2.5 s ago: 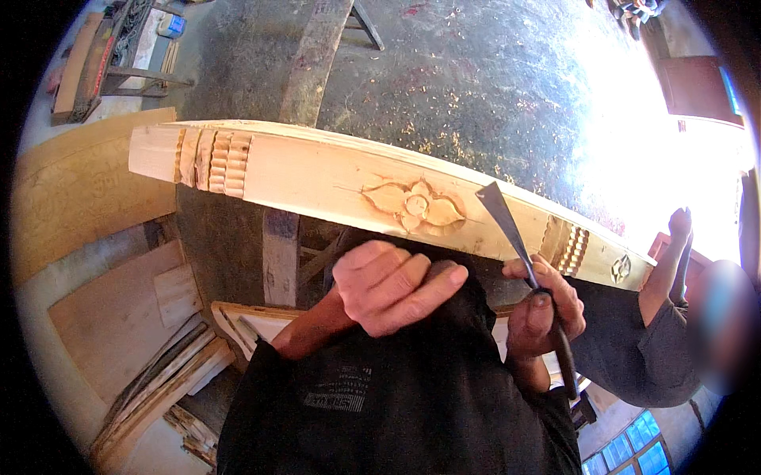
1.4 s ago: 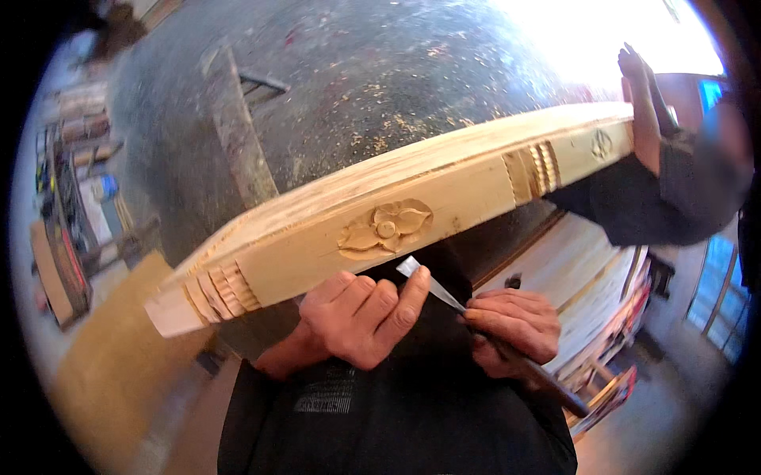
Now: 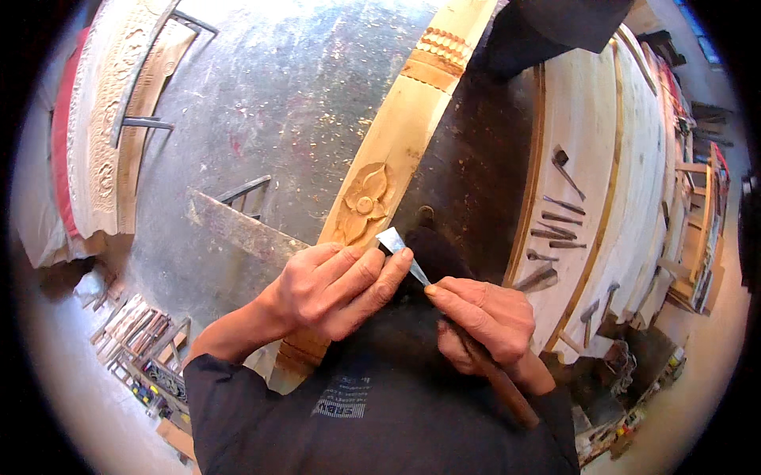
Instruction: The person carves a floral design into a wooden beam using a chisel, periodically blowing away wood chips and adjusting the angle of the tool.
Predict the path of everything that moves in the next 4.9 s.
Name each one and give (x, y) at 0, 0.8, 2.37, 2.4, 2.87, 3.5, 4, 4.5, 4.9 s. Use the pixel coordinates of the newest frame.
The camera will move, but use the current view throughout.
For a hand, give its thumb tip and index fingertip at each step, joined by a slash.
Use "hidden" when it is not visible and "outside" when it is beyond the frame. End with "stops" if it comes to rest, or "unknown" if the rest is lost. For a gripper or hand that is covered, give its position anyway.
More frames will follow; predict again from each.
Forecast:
flat chisel with wooden handle: (449, 311) (436, 302) (436, 301) (436, 301) (437, 299) (427, 299) stops
left hand: (380, 274)/(407, 251) (369, 272)/(390, 242) (372, 267)/(392, 238) (372, 267)/(392, 238) (371, 266)/(392, 237) (362, 265)/(389, 234) stops
right hand: (447, 312)/(436, 286) (433, 307)/(421, 282) (430, 296)/(423, 276) (430, 296)/(423, 276) (428, 295)/(423, 272) (416, 291)/(417, 270) (423, 290)/(416, 271) stops

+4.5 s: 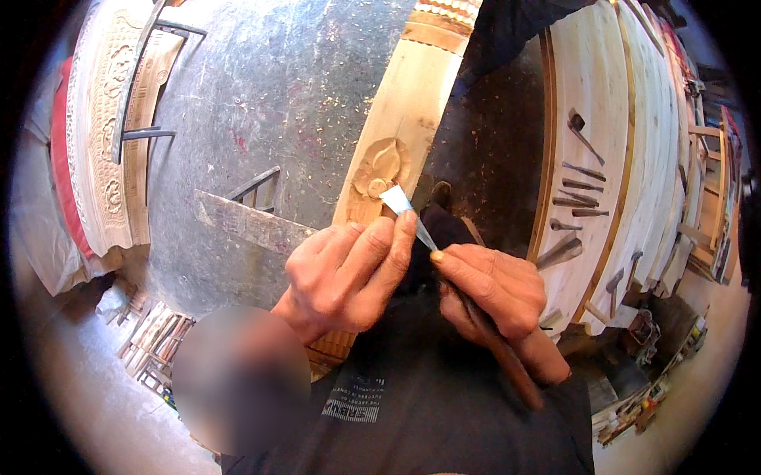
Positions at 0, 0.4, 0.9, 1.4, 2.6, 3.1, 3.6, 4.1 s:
flat chisel with wooden handle: (455, 284) (458, 286) (454, 285) (449, 283) (498, 104) (488, 93) (481, 88) (481, 87)
left hand: (382, 256)/(406, 215) (382, 257)/(407, 215) (379, 251)/(404, 210) (380, 244)/(401, 206) (486, 191)/(440, 145) (468, 153)/(432, 101) (464, 145)/(437, 103) (462, 142)/(434, 106)
right hand: (452, 276)/(442, 255) (453, 278)/(445, 256) (448, 273)/(438, 253) (439, 275)/(434, 252) (494, 85)/(469, 103) (484, 85)/(461, 95) (479, 77)/(457, 91) (476, 79)/(454, 93)

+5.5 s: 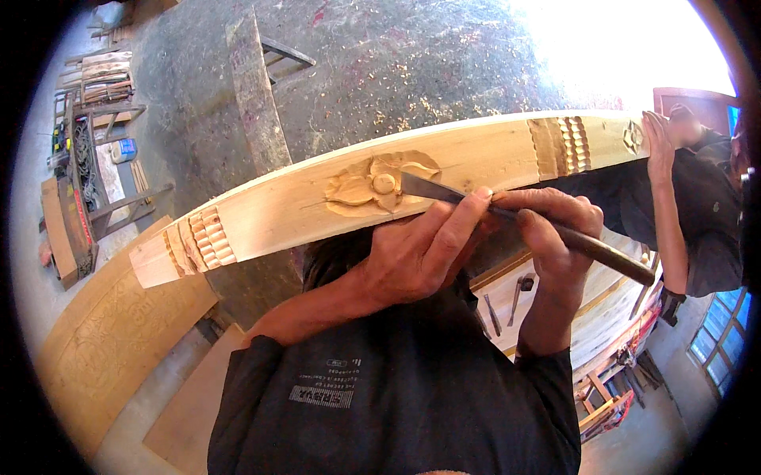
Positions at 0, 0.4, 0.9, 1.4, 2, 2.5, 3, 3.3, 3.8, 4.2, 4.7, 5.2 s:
flat chisel with wooden handle: (521, 218) (560, 226) (575, 282) (529, 191) (250, 138) (247, 154) (251, 159) (252, 160) (249, 165) (250, 160) (239, 168) (245, 164)
left hand: (478, 226)/(484, 185) (426, 273)/(443, 257) (363, 331)/(356, 303) (252, 290)/(312, 186) (212, 146)/(291, 139) (220, 174)/(276, 158) (224, 192)/(273, 165) (225, 200)/(270, 166) (219, 220)/(258, 171) (221, 227)/(255, 167) (214, 248)/(249, 191) (215, 253)/(251, 195)
right hand: (522, 213)/(504, 196) (591, 235)/(556, 210) (604, 297)/(573, 265) (439, 217)/(474, 195) (213, 147)/(214, 75) (205, 167)/(224, 130) (206, 168)/(242, 161) (210, 172)/(247, 164) (206, 180)/(245, 172) (208, 173)/(246, 165) (203, 178)/(238, 174) (213, 181)/(252, 175)

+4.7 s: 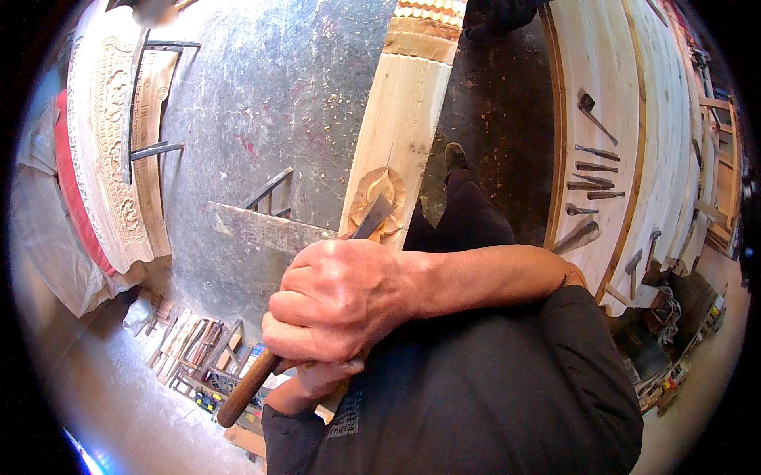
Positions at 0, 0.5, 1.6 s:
flat chisel with wooden handle: (309, 305) (309, 300) (322, 319)
left hand: (355, 355)/(339, 300) (359, 357)/(345, 300) (393, 368)/(383, 287)
right hand: (289, 341)/(300, 321) (294, 337)/(305, 314) (317, 353)/(316, 323)

